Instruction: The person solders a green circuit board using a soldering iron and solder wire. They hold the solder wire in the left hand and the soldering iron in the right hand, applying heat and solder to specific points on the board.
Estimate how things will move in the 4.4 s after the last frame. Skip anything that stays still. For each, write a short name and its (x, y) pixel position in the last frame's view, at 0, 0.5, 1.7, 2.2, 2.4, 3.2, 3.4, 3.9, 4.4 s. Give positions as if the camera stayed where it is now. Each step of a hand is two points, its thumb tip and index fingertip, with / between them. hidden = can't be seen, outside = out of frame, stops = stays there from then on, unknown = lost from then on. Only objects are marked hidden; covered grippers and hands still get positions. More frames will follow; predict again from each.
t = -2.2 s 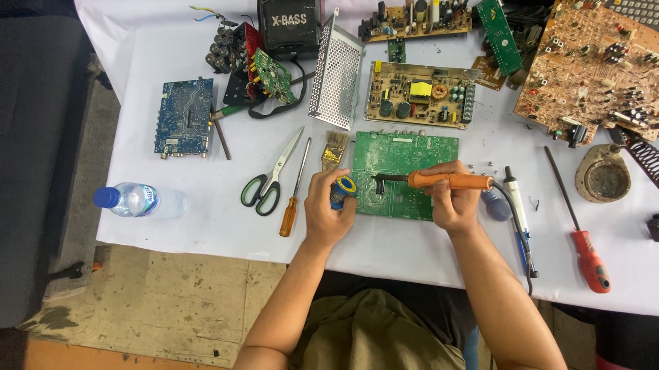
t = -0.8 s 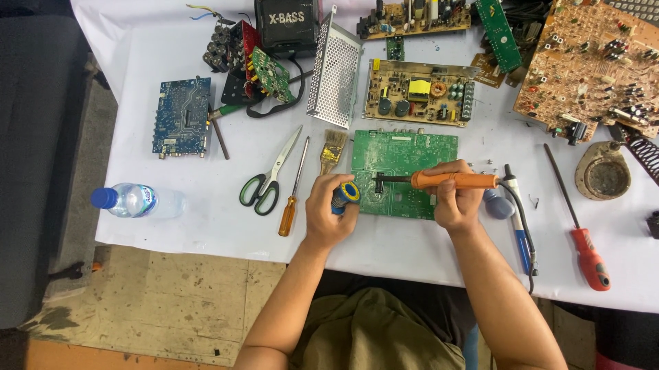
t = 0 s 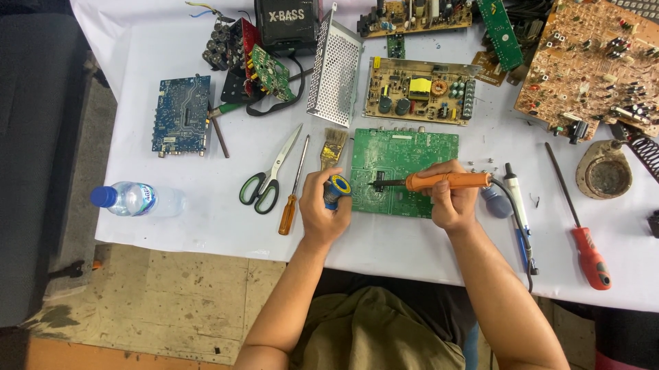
right hand: (446, 180)/(421, 175) (442, 181)/(419, 176) (437, 186)/(414, 180) (437, 188)/(413, 182) (435, 189)/(411, 184) (451, 186)/(423, 179) stops

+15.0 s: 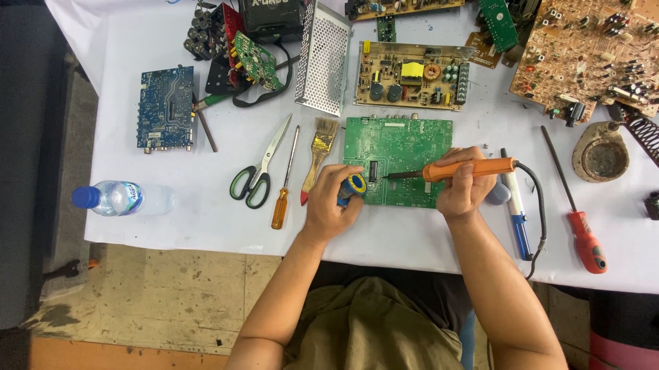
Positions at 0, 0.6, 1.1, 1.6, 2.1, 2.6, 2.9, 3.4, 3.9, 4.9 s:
orange soldering iron: (450, 171) (453, 166) (465, 147) (474, 131) (483, 134) (478, 140) stops
blue and yellow solder wire spool: (352, 187) (350, 186) (360, 164) (372, 142) (373, 143) (371, 145) stops
left hand: (354, 192)/(362, 167) (353, 191)/(361, 166) (360, 168)/(373, 143) (375, 151)/(378, 112) (374, 154)/(372, 110) stops
right hand: (470, 161)/(441, 163) (476, 158)/(445, 158) (500, 146)/(456, 143) (511, 134)/(470, 128) (519, 123)/(480, 130) (517, 127)/(481, 136) (513, 127)/(476, 137) (510, 126)/(472, 135) stops

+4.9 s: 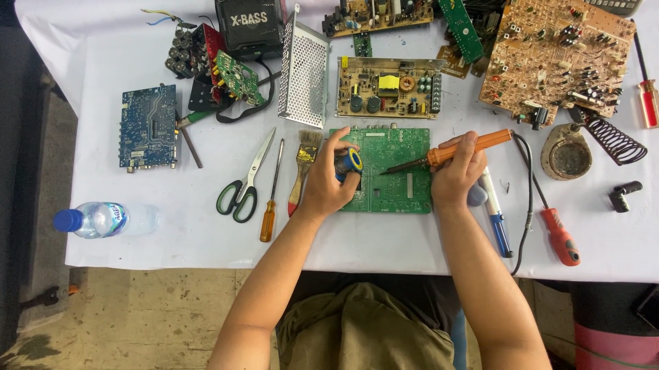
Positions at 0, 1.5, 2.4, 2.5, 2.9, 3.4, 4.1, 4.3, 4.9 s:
left hand: (353, 172)/(348, 129) (362, 183)/(364, 138) stops

